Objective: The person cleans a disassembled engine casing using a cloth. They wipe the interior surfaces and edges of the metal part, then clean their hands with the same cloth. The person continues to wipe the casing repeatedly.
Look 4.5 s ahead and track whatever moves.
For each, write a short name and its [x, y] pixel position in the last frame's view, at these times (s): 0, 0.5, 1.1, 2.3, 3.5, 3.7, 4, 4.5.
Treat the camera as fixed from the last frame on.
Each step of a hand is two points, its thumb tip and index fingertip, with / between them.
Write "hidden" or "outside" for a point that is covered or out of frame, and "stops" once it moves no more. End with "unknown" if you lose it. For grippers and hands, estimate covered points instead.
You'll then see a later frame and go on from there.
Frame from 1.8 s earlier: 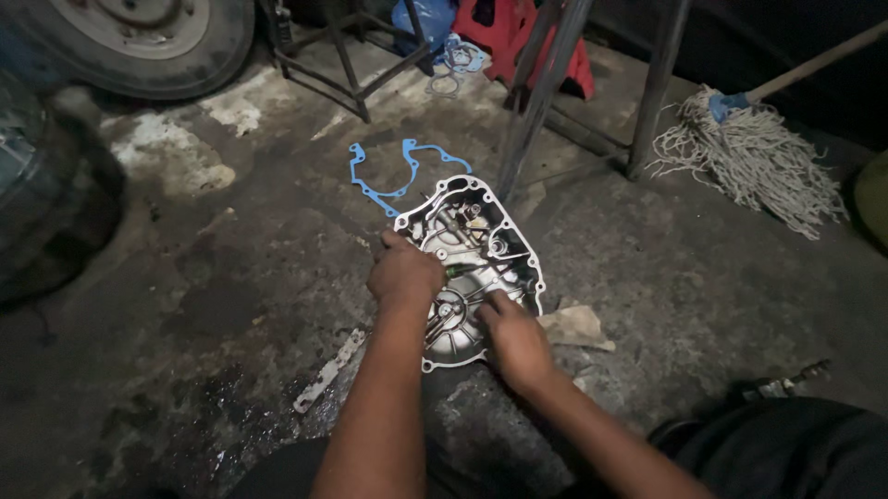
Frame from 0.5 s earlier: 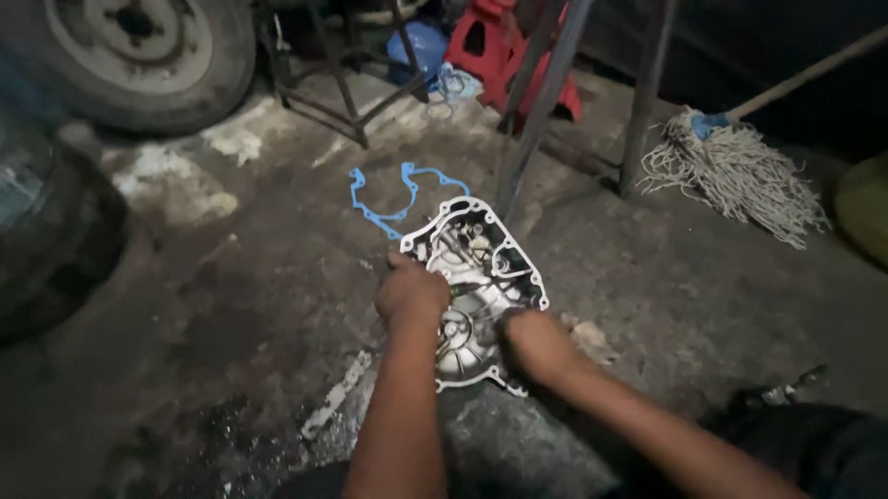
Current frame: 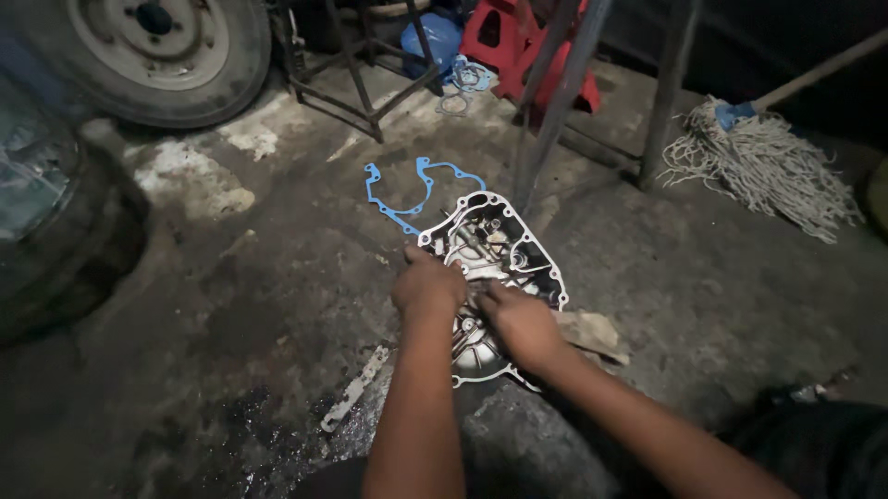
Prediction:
dirty beige and grey cloth: [576, 337] [566, 338] [560, 345] [565, 344] [556, 345] [557, 348] [559, 358] [560, 361]
left hand: [457, 260]/[409, 254] [462, 228]/[442, 249] [458, 239]/[429, 258] [437, 259]/[431, 257] [425, 251]/[416, 250] [426, 252]/[418, 247] [426, 257]/[418, 254] [428, 263]/[422, 262]
right hand: [491, 313]/[478, 296] [479, 319]/[467, 301] [470, 326]/[463, 307] [483, 347]/[454, 322] [459, 372]/[443, 354] [463, 373]/[438, 346] [426, 376]/[424, 362] [463, 388]/[465, 377]

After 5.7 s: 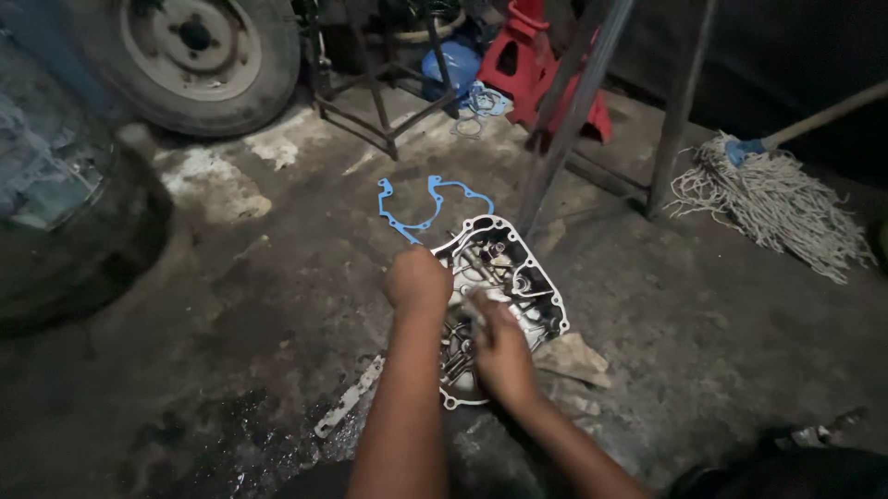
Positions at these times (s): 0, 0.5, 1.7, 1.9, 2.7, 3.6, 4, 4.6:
dirty beige and grey cloth: [558, 367] [562, 369] [547, 366] [560, 366] [567, 367] [559, 360] [614, 296] [516, 328]
right hand: [482, 330]/[477, 300] [486, 358]/[460, 321] [458, 304]/[456, 297] [484, 354]/[462, 321] [487, 360]/[500, 336] [484, 324]/[489, 306] [747, 232]/[769, 231] [455, 363]/[464, 345]

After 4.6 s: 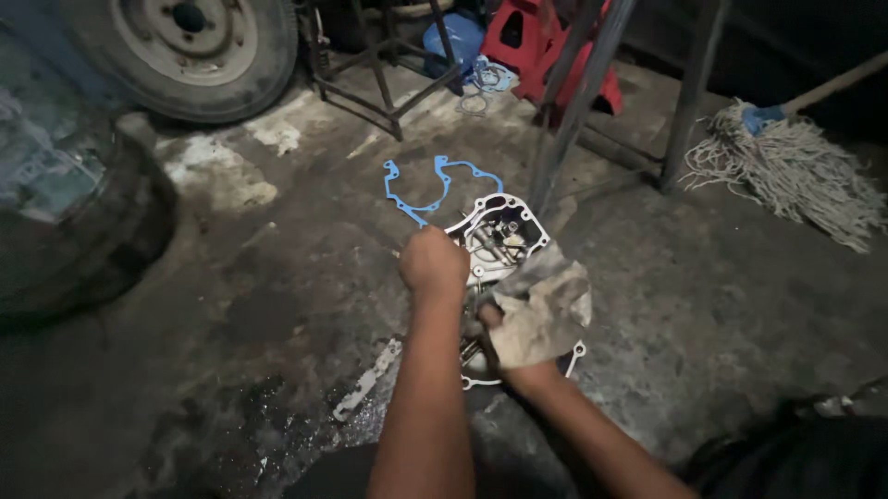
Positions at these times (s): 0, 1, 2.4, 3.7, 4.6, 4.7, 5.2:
silver engine casing cover: [499, 280] [519, 284] [516, 280] [515, 288] [517, 302] [523, 303] [523, 297]
dirty beige and grey cloth: [538, 308] [558, 308] [545, 311] [551, 314] [808, 270] [849, 263] [528, 339]
left hand: [448, 249]/[440, 246] [463, 253]/[455, 250] [460, 252]/[453, 251] [462, 256]/[452, 252] [465, 255]/[453, 251] stops
right hand: [478, 343]/[486, 325] [483, 312]/[471, 313] [484, 330]/[478, 309] [487, 323]/[487, 321] unknown

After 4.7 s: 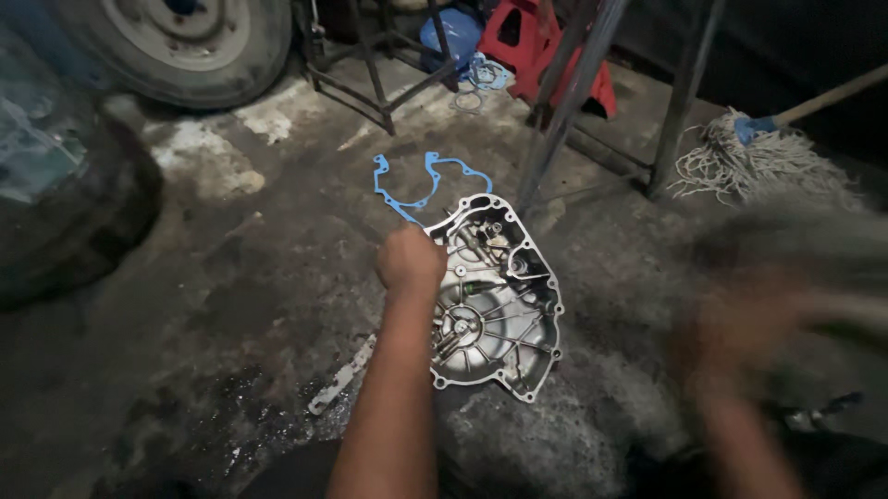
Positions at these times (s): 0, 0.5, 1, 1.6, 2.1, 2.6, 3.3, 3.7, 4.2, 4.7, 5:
silver engine casing cover: [483, 297] [483, 291] [475, 289] [472, 291] [472, 292] [489, 292] [488, 293] [489, 280] [489, 268] [481, 278] [484, 279]
dirty beige and grey cloth: [791, 263] [488, 333] [482, 329] [476, 328] [523, 314] [543, 292] [551, 292] [704, 233] [665, 283] [618, 300] [621, 311]
left hand: [430, 247]/[419, 242] [429, 241]/[419, 238] [420, 240]/[411, 238] [414, 243]/[409, 243] [416, 247]/[411, 246] [438, 253]/[434, 249] [435, 276]/[426, 271] [424, 260]/[417, 258] [431, 257]/[419, 251] [423, 265]/[415, 261] [427, 267]/[418, 262]
right hand: [717, 271]/[717, 256] [471, 345]/[468, 331] [456, 345]/[456, 340] [466, 370]/[469, 369] [503, 348]/[509, 348] [512, 293]/[509, 294] [529, 299]/[529, 303] [807, 198]/[800, 215] [679, 245]/[663, 249] [552, 350]/[541, 331] [556, 362]/[540, 339]

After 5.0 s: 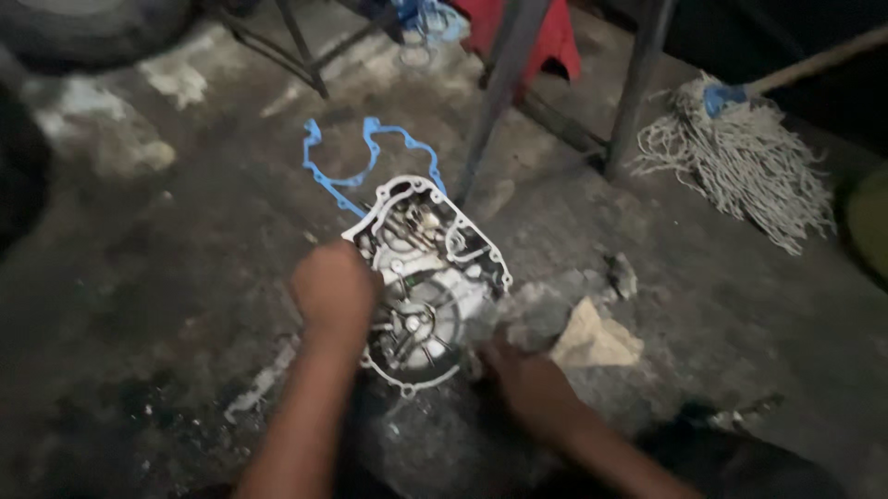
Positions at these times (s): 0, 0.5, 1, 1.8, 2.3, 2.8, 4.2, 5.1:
dirty beige and grey cloth: [572, 322] [567, 322] [562, 315] [619, 279] [581, 310] [582, 317] [572, 327] [572, 305]
right hand: [500, 375]/[485, 348] [504, 384]/[480, 342] [492, 369]/[478, 333] [718, 226]/[719, 217] [542, 322]/[550, 310] [531, 344]/[531, 335] [503, 348]/[498, 345] [608, 265]/[585, 282]

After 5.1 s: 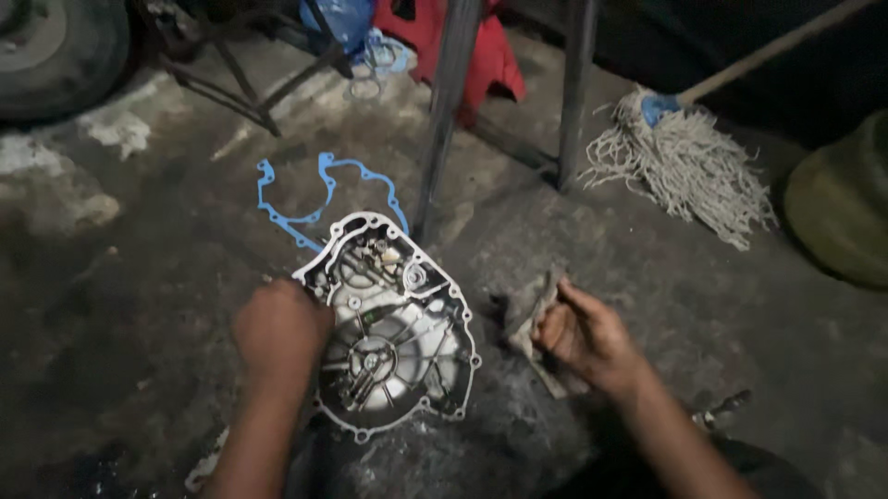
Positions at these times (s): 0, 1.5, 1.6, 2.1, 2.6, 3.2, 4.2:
dirty beige and grey cloth: [537, 327] [512, 329] [532, 331] [505, 326] [485, 333] [489, 338] [551, 344]
left hand: [315, 308]/[297, 307] [465, 311]/[462, 313] [473, 316]/[470, 316] [472, 316]/[476, 325] [437, 279]/[444, 293] [399, 264]/[420, 270] [515, 397]/[505, 403]
right hand: [568, 284]/[547, 303] [558, 298]/[543, 296] [563, 293]/[548, 291] [487, 311]/[480, 295] [517, 320]/[512, 324] [530, 317]/[515, 334] [550, 321]/[542, 305]

